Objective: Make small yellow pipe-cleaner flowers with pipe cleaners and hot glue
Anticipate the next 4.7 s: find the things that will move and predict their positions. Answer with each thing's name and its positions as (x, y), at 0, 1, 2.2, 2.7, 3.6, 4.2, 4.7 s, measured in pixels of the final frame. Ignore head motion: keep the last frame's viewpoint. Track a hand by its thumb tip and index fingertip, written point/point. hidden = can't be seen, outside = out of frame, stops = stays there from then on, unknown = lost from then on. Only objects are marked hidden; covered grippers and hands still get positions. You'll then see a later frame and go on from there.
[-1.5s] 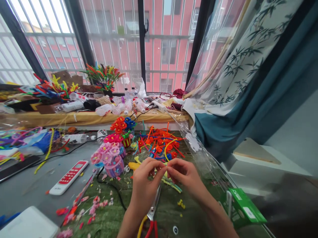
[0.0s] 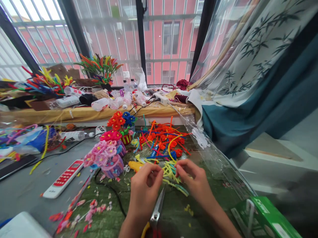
small yellow pipe-cleaner flower: (162, 174) (144, 172) (170, 175) (175, 173) (172, 177) (169, 168) (169, 171)
yellow hot glue gun: (136, 167) (136, 167) (136, 167) (136, 167) (136, 167) (136, 167) (144, 174)
left hand: (162, 171)/(163, 177) (150, 166)/(148, 169) (166, 178)/(169, 180) (163, 178)/(167, 178) (167, 180)/(171, 182) (140, 193)/(144, 194) (140, 185)/(136, 186)
right hand: (177, 167)/(175, 171) (168, 174)/(167, 180) (174, 172)/(174, 174) (179, 172)/(176, 173) (176, 172)/(173, 174) (174, 173)/(174, 169) (174, 177)/(172, 172)

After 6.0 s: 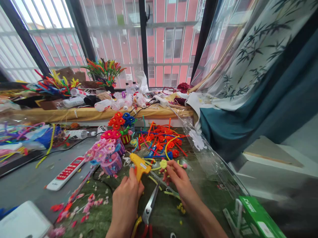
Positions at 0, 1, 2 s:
small yellow pipe-cleaner flower: (163, 164) (173, 159) (138, 168)
yellow hot glue gun: (141, 166) (133, 181) (68, 217)
left hand: (135, 179)/(134, 172) (135, 195)/(130, 178) (80, 234)/(98, 219)
right hand: (167, 166)/(164, 169) (169, 165)/(170, 171) (118, 181)/(124, 179)

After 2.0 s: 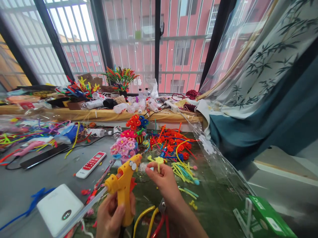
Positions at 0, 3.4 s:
small yellow pipe-cleaner flower: (159, 161) (189, 189)
yellow hot glue gun: (124, 182) (129, 193)
left hand: (126, 199)/(130, 196) (135, 211)/(127, 203)
right hand: (146, 168)/(146, 169) (152, 176)/(152, 182)

